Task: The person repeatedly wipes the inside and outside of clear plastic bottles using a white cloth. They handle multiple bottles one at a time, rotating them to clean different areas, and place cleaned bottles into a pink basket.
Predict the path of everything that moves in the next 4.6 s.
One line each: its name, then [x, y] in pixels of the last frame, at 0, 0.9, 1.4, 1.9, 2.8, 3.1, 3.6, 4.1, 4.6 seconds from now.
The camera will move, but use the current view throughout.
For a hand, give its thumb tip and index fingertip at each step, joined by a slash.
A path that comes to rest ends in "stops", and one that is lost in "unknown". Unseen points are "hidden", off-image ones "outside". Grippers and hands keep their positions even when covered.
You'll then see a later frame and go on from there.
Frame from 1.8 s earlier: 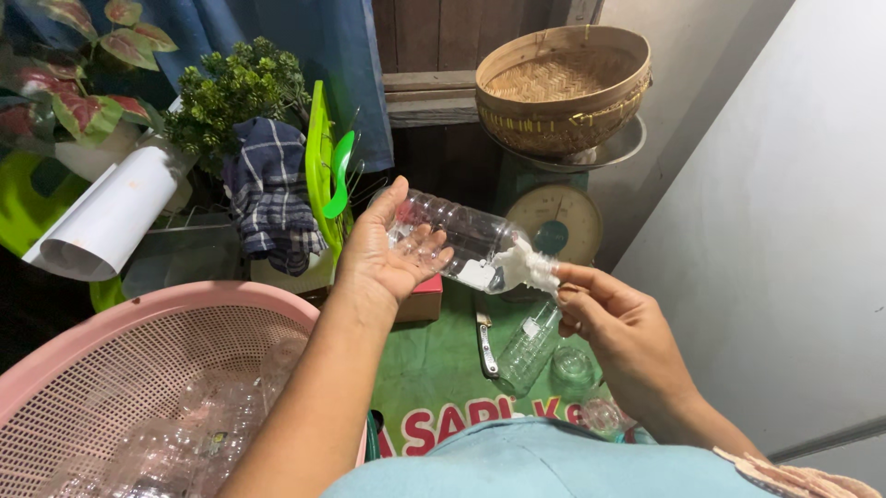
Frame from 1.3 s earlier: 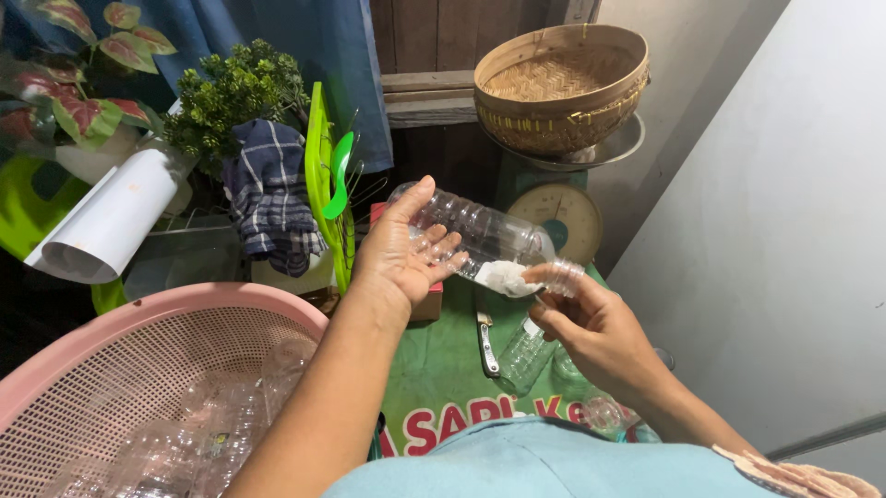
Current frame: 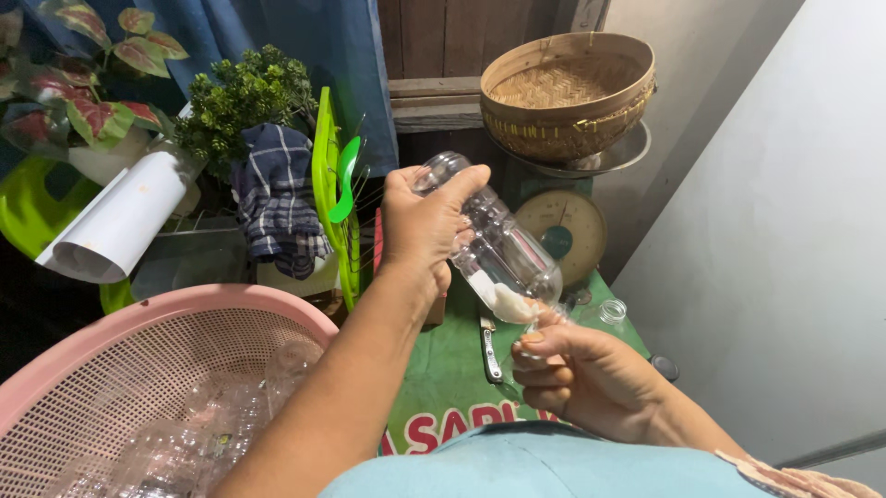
clear plastic bottle with green label: [490, 238] [503, 225] [508, 220] [505, 206] [491, 216] [485, 216] [502, 246] [486, 245] [489, 244]
crumpled white tissue: [509, 303] [537, 272] [522, 277] [520, 279] [517, 284] [513, 286] [539, 303] [502, 299] [510, 300]
left hand: [483, 170]/[437, 170] [480, 165]/[426, 170] [527, 186]/[460, 181] [525, 188]/[466, 157] [484, 195]/[458, 168] [475, 203]/[458, 161] [485, 231]/[477, 225] [498, 234]/[459, 230] [499, 239]/[470, 215]
right hand: [533, 342]/[518, 322] [573, 305]/[569, 303] [531, 326]/[526, 272] [563, 318]/[544, 298] [522, 331]/[509, 291] [556, 331]/[527, 304] [533, 315]/[525, 305] [509, 339]/[503, 306] [564, 316]/[528, 294]

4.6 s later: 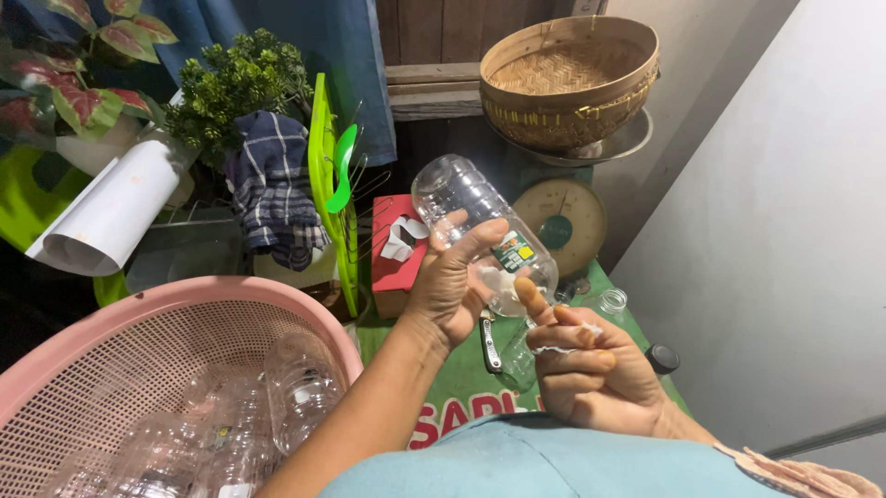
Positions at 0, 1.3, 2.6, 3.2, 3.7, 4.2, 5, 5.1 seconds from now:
clear plastic bottle with green label: [486, 237] [492, 227] [462, 235] [465, 238] [473, 263] [448, 248] [448, 225] [457, 224]
crumpled white tissue: [507, 293] [523, 295] [508, 282] [523, 280] [533, 297] [507, 290] [493, 286] [502, 286]
left hand: [495, 231]/[466, 208] [498, 229]/[472, 192] [461, 213]/[471, 212] [458, 218]/[467, 217] [473, 242]/[471, 245] [452, 223]/[446, 226] [474, 205]/[413, 200] [484, 205]/[423, 201]
right hand: [561, 309]/[525, 287] [560, 319]/[544, 301] [526, 317]/[509, 284] [531, 308]/[525, 296] [556, 313]/[542, 311] [549, 306]/[527, 310] [548, 321]/[535, 315] [553, 313]/[537, 304]

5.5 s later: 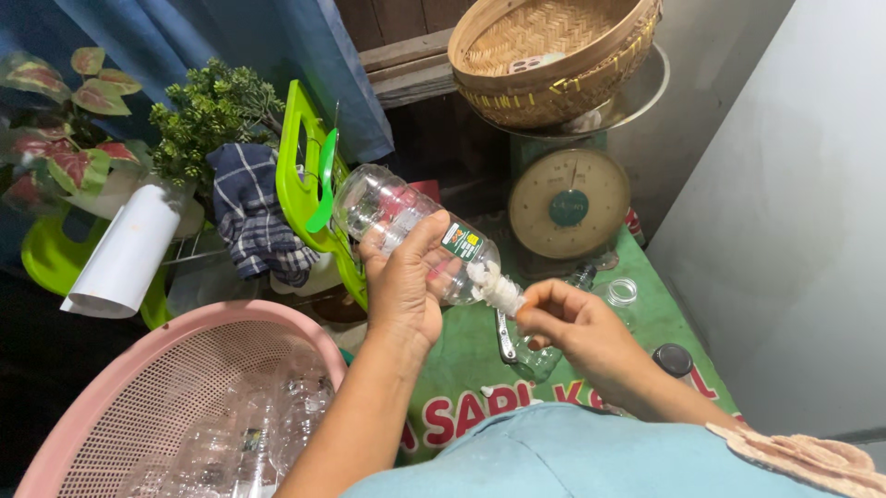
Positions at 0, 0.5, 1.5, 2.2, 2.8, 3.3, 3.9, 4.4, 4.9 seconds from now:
clear plastic bottle with green label: [422, 238] [401, 235] [388, 216] [362, 240] [308, 231] [315, 238] [391, 243] [437, 238] [368, 223]
crumpled white tissue: [496, 288] [476, 280] [506, 283] [476, 380] stops
white tissue sheet: [408, 228] [408, 228] [408, 228] [408, 228] [408, 228] [414, 221] [453, 204] [502, 232] [545, 316]
left hand: [440, 220]/[393, 214] [420, 217]/[370, 211] [407, 195]/[354, 194] [392, 230]/[324, 220] [335, 215]/[269, 220] [346, 225]/[279, 225] [392, 219]/[381, 212] [424, 212]/[429, 196] [334, 179]/[354, 202]
right hand: [520, 317]/[517, 312] [541, 311]/[526, 307] [546, 307]/[543, 324] [527, 341]/[510, 333] [405, 286]/[378, 230] [411, 232]/[407, 213] [484, 144]/[460, 103] [502, 219]/[481, 215] [520, 271]/[519, 263]

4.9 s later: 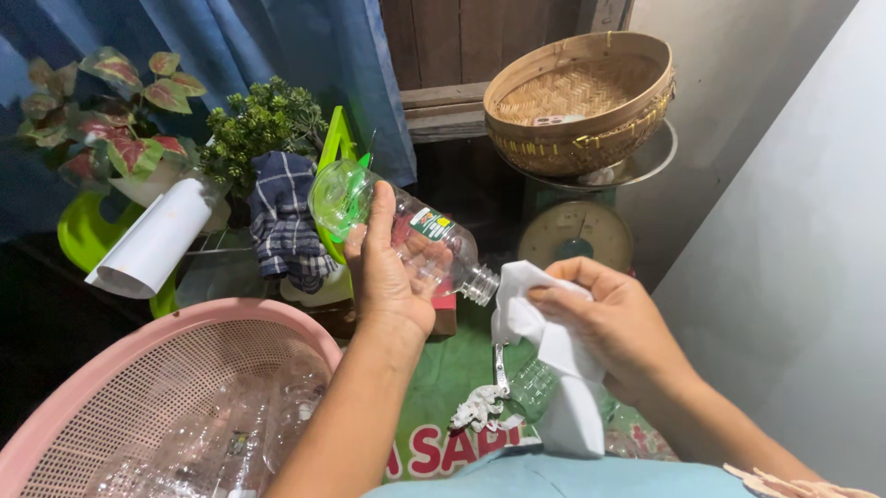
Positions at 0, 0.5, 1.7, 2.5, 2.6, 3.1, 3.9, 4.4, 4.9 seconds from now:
clear plastic bottle with green label: [401, 232] [405, 233] [421, 241] [407, 237] [405, 236] [409, 239] [408, 239] [439, 248] [416, 251]
white tissue sheet: [551, 346] [516, 335] [533, 333] [521, 344] [507, 337] [520, 348] [509, 323] [518, 356] [548, 331]
left hand: [381, 187]/[390, 212] [387, 188]/[385, 215] [404, 196]/[416, 224] [388, 192]/[400, 222] [385, 193]/[400, 223] [389, 196]/[406, 226] [388, 197]/[399, 226] [424, 209]/[437, 232] [397, 203]/[419, 233]
right hand: [539, 294]/[537, 287] [532, 303]/[511, 288] [531, 307]/[525, 296] [558, 299]/[535, 277] [555, 293]/[533, 279] [551, 293]/[549, 286] [522, 335]/[520, 293] [522, 353]/[500, 326] [547, 307]/[547, 272]

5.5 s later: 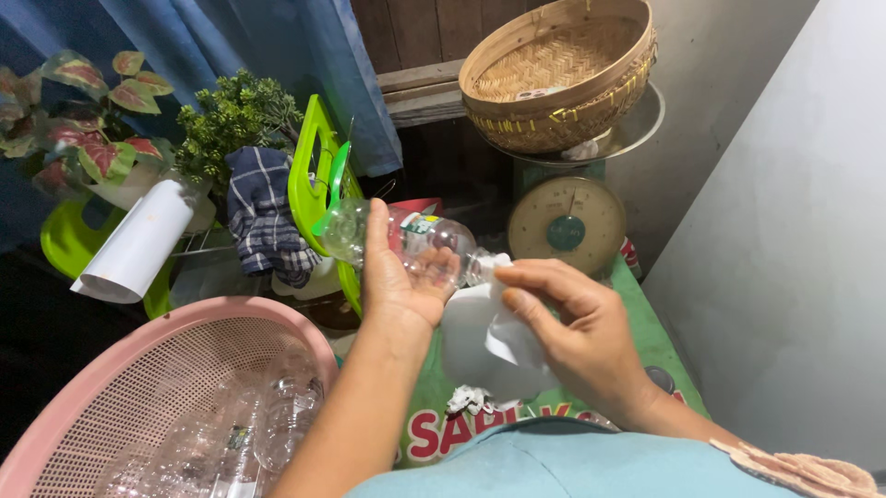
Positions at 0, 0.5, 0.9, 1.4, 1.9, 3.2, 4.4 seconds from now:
clear plastic bottle with green label: [404, 245] [412, 238] [422, 239] [418, 234] [437, 200] [398, 223] [411, 236]
white tissue sheet: [496, 325] [497, 330] [505, 328] [487, 317] [488, 333] [508, 307] [517, 281]
left hand: [374, 200]/[418, 224] [384, 195]/[417, 218] [394, 198]/[433, 221] [402, 192]/[419, 215] [447, 171]/[407, 192] [393, 190]/[397, 207] [402, 204]/[425, 224]
right hand: [511, 300]/[499, 274] [517, 305]/[502, 288] [521, 289]/[522, 277] [485, 326]/[465, 267] [497, 298]/[475, 299] [519, 283]/[516, 265] [507, 304]/[502, 264]

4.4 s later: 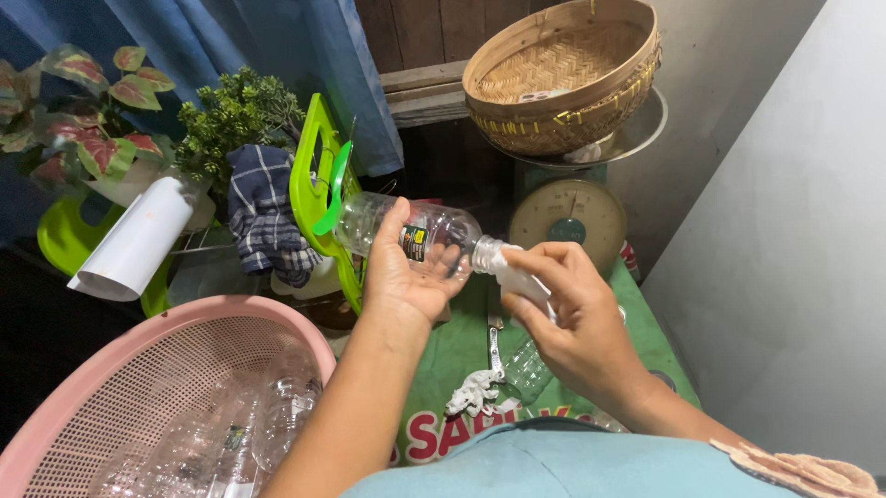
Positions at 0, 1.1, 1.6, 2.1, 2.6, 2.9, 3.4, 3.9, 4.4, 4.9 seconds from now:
clear plastic bottle with green label: [413, 235] [434, 231] [448, 230] [472, 195] [476, 224] [467, 229] [471, 214] [468, 235] [469, 221] [469, 238]
white tissue sheet: [521, 281] [500, 271] [494, 290] [524, 249] [506, 282] [505, 279] [518, 258] [500, 290] [520, 272] [501, 293]
left hand: [404, 202]/[426, 223] [430, 194]/[452, 208] [463, 204]/[415, 212] [471, 198]/[448, 173] [465, 198]/[440, 203] [487, 217]/[426, 206] [464, 226]/[432, 198] [480, 221]/[430, 220] [468, 235]/[433, 201] [479, 219]/[445, 227]
right hand: [510, 304]/[506, 264] [513, 312]/[504, 255] [489, 309]/[471, 299] [558, 265]/[607, 302] [513, 305]/[498, 296] [517, 296]/[516, 309] [541, 278]/[558, 295] [506, 308]/[495, 319] [555, 287]/[546, 283] [507, 317]/[491, 299]

